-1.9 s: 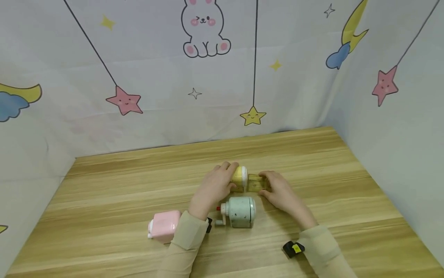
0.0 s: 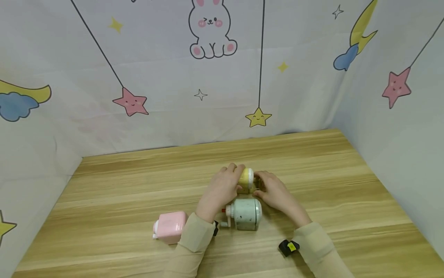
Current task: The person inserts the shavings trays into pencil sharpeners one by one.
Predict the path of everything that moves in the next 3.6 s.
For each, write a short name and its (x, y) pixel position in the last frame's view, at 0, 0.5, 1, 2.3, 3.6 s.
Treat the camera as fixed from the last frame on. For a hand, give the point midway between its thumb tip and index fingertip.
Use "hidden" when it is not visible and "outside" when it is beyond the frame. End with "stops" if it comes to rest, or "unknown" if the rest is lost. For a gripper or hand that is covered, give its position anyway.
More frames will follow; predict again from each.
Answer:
right hand: (249, 181) (246, 181) (246, 180) (243, 181) (240, 183)

